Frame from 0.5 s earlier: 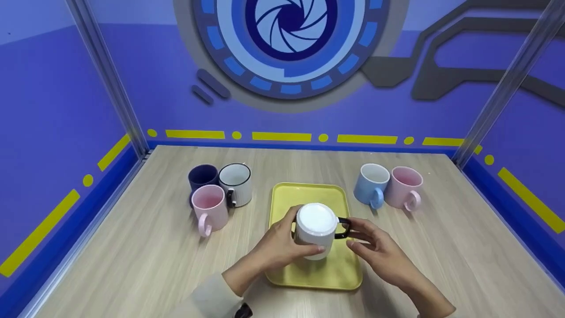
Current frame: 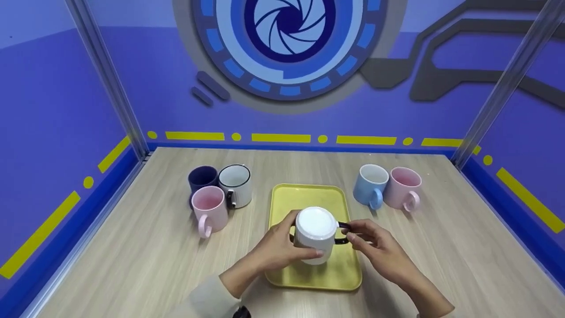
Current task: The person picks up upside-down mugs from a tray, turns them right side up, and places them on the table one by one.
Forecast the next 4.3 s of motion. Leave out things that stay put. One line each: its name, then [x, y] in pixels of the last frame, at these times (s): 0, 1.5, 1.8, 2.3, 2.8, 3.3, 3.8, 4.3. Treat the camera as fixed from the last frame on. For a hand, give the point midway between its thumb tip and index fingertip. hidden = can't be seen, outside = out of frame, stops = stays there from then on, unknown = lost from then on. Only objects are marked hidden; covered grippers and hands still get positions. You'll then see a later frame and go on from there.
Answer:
white ribbed mug with black rim and handle: [315, 235] [321, 240] [321, 241] [322, 242] [319, 242] [318, 244] [319, 249] [319, 252]
left hand: [320, 234] [321, 244] [323, 244] [323, 245] [321, 243] stops
right hand: [348, 233] [350, 234] [350, 235] [350, 239] [349, 237] [351, 255] [346, 266] [346, 265]

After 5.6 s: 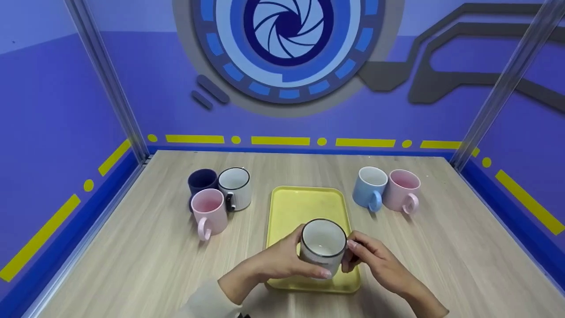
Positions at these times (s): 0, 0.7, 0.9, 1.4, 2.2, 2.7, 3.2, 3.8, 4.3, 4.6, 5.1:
white ribbed mug with black rim and handle: [322, 249] [321, 249] [321, 249] [322, 247] [325, 247] [332, 244] [351, 234] [387, 225] [398, 218] stops
left hand: [329, 251] [328, 252] [328, 252] [316, 253] [276, 239] [271, 242] stops
right hand: [350, 252] [347, 251] [347, 252] [349, 250] [353, 251] [361, 249] [376, 242] [407, 237] [411, 232] stops

